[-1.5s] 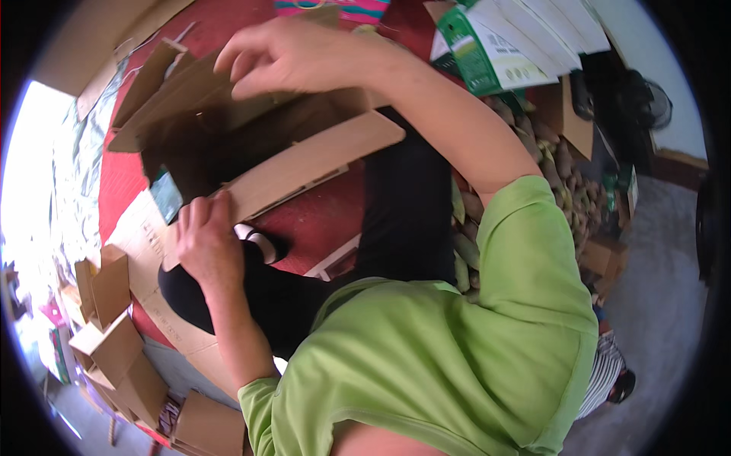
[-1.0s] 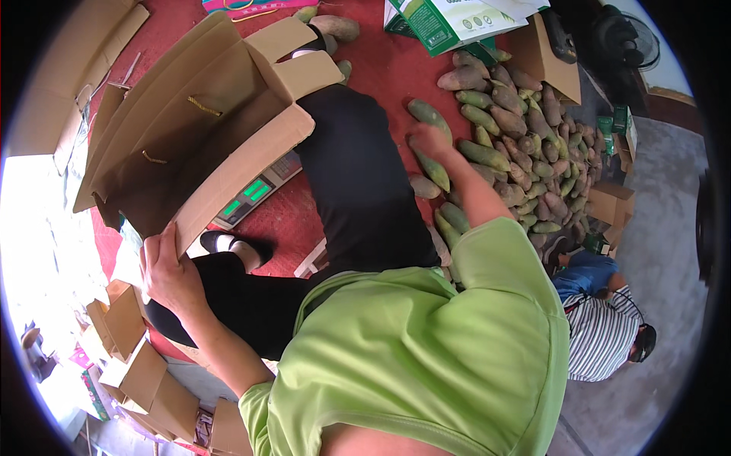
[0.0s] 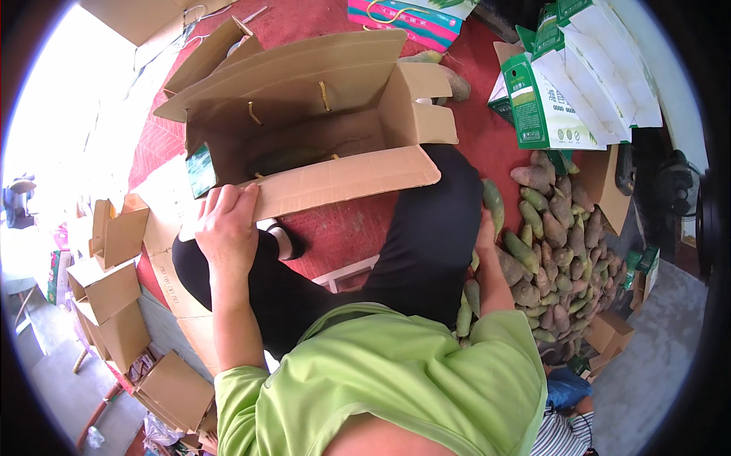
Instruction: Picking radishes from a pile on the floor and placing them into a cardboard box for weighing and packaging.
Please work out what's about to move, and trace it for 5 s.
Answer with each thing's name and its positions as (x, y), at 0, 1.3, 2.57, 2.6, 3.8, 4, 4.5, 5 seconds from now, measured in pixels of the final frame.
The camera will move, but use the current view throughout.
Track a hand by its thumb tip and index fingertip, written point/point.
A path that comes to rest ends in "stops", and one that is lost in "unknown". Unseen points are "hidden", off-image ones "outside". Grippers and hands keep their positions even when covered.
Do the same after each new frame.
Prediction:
short brownish radish: (474, 258) (266, 145) stops
long green radish: (473, 240) (473, 240) (479, 235) (478, 229) (316, 109) (343, 123) stops
left hand: (246, 207)/(255, 188) (241, 201)/(251, 181) (239, 212)/(246, 187) (238, 212)/(246, 188) (249, 200)/(258, 186) (243, 204)/(254, 185) (233, 207)/(246, 181) (230, 207)/(244, 179)
right hand: (465, 220)/(472, 209) (484, 139)/(487, 128) (469, 221)/(459, 224) (466, 214)/(459, 219) (355, 123)/(340, 95) (353, 100)/(352, 68) (488, 192)/(491, 186) (500, 269)/(508, 256)

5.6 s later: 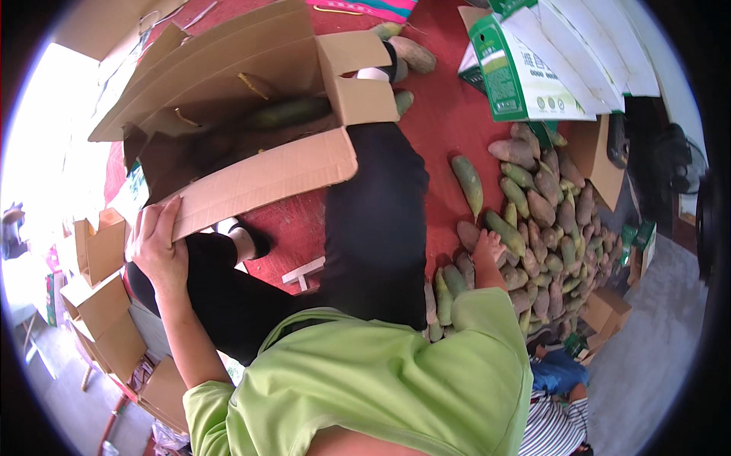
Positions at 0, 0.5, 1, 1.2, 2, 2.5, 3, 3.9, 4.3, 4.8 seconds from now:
large muddy brown radish: (469, 236) (449, 225) (448, 106) (387, 8) (280, 134) stops
long green radish: (505, 233) (505, 233) (505, 233) (505, 233) (505, 233) (505, 233) (505, 233) (471, 156) (358, 54) (223, 123)
right hand: (479, 247)/(486, 229) (456, 240)/(464, 219) (444, 141)/(467, 91) (398, 80)/outside (252, 97)/(244, 67) (454, 177)/(459, 164) (463, 224)/(468, 233) (450, 188)/(461, 168) (416, 103)/(420, 30) (252, 126)/(242, 98)

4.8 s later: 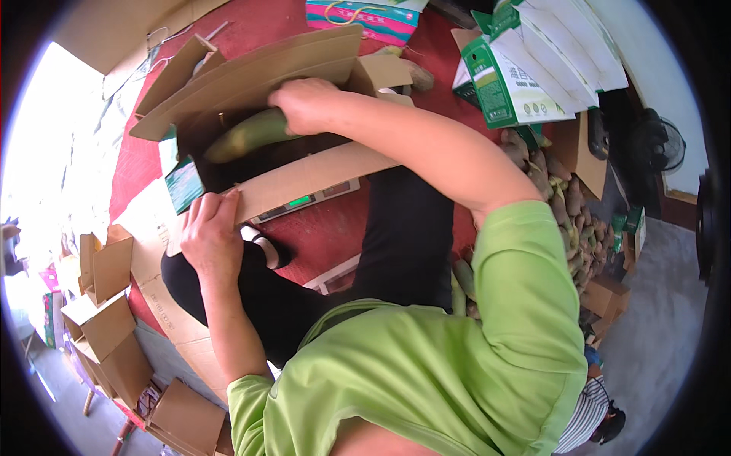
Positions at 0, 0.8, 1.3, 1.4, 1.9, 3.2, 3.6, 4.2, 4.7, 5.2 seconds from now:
green radish with a long root: (471, 186) (471, 186) (456, 180) (456, 186) hidden (292, 139) (274, 158) (281, 154) stops
left hand: (229, 212)/(235, 194) (209, 228)/(220, 199) (223, 224)/(230, 195) (223, 224)/(229, 196) (231, 211)/(236, 189) (237, 217)/(243, 197) (233, 212)/(237, 196) (238, 213)/(218, 193) (210, 211)/(193, 192) (213, 205)/(198, 192)
right hand: (292, 133)/(281, 108) (460, 182)/(470, 172) (453, 196)/(470, 176) (448, 202)/(462, 183) (448, 186)/(455, 176) (278, 154)/(274, 145) (251, 168)/(236, 145) (449, 113)/(443, 98) (453, 218)/(462, 205) (449, 214)/(464, 195)

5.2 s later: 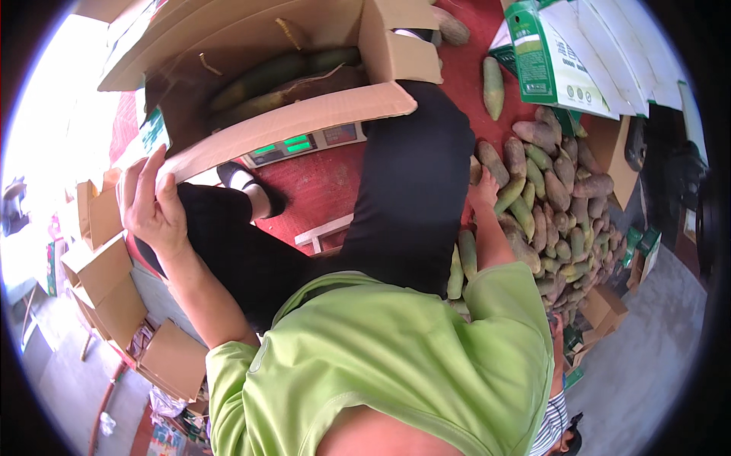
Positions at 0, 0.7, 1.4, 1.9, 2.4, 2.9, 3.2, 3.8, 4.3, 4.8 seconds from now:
green and white cardboard radish box: (265, 78) (265, 78) (265, 78) (265, 78) (265, 78) (265, 78) (265, 78) (255, 57) (198, 79) (137, 210)
plump brownish radish: (473, 171) (486, 116) (497, 0) (330, 49) stops
left hand: (170, 164)/(162, 147) (184, 163)/(167, 151) (193, 161)/(177, 152) (194, 161)/(178, 154) (185, 160)/(169, 150) (187, 156)/(172, 147) (198, 161)/(177, 147) (197, 147)/(196, 146) (124, 184)/(122, 188) (118, 297)/(115, 297)
right hand: (463, 183)/(483, 166) (448, 169)/(464, 158) (477, 35)/outside (318, 62)/(286, 20) (489, 78)/(491, 66) (470, 174)/(469, 168) (467, 167)/(465, 161) outside outside (94, 181)/(92, 171)

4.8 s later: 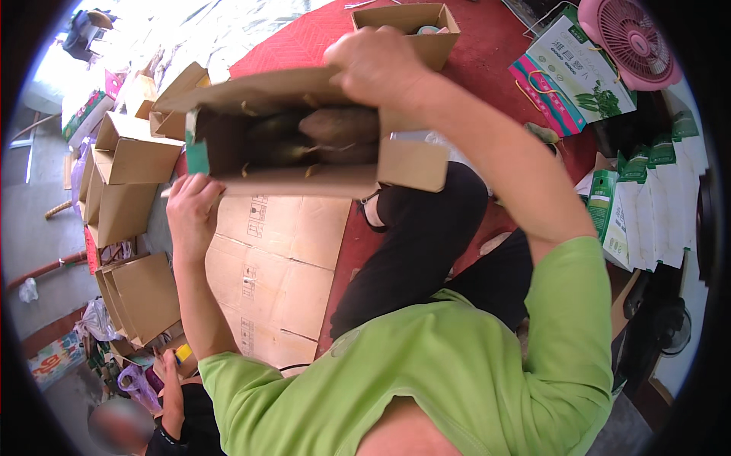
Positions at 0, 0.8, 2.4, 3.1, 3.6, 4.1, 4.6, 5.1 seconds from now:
green and white cardboard radish box: (297, 135) (252, 311) hidden hidden hidden hidden (244, 302) (244, 302)
green and white cardboard radish box: (688, 182) (688, 182) (688, 182) (687, 208) (686, 212) hidden (615, 99) (480, 96)
left hand: (220, 192)/(218, 190) (210, 311)/(206, 310) (484, 167)/(489, 166) (481, 169)/(482, 170) (476, 172)/(479, 170) (475, 172)/(478, 170) (490, 130)/(507, 56) (439, 115)/(445, 112)
right hand: (336, 75)/(339, 65) (270, 291)/(267, 284) (681, 159)/(677, 151) (683, 143)/(685, 156) (692, 152)/(688, 157) unknown

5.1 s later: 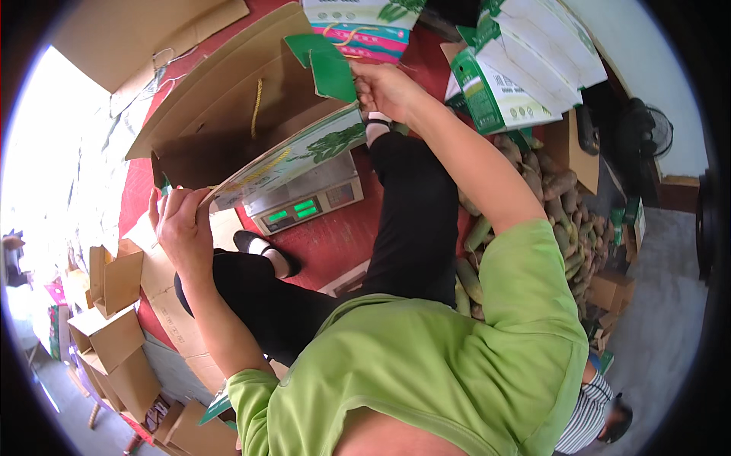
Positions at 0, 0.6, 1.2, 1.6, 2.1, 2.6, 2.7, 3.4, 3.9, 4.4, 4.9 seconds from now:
green and white cardboard radish box: (257, 120) (277, 130) (274, 138) stops
long curved green radish: (476, 234) (476, 234) (476, 234) (478, 230) (475, 163) (277, 90) (270, 119) (322, 135) stops
stubby muddy brown radish: hidden (422, 190) (422, 190) (422, 190) (422, 190) (422, 190) (422, 190) (422, 190) (422, 190) (430, 185) (447, 67)
left hand: (203, 197)/(204, 191) (241, 195)/(244, 187) (238, 198)/(239, 188) (238, 201)/(242, 188) (246, 205)/(248, 194) (248, 206)/(253, 197) (252, 202)/(257, 194) (242, 209)/(246, 196) (237, 201)/(237, 192) (251, 198)/(253, 187) (248, 201)/(248, 194)
right hand: (349, 66)/(350, 79) (457, 174)/(456, 172) (476, 226)/(500, 225) (477, 218)/(495, 220) (475, 168)/(490, 151) (292, 111)/(268, 67) (286, 136)/(258, 102) (348, 80)/(336, 66) (410, 191)/(426, 183) (410, 195)/(425, 191) (431, 79)/(454, 27)

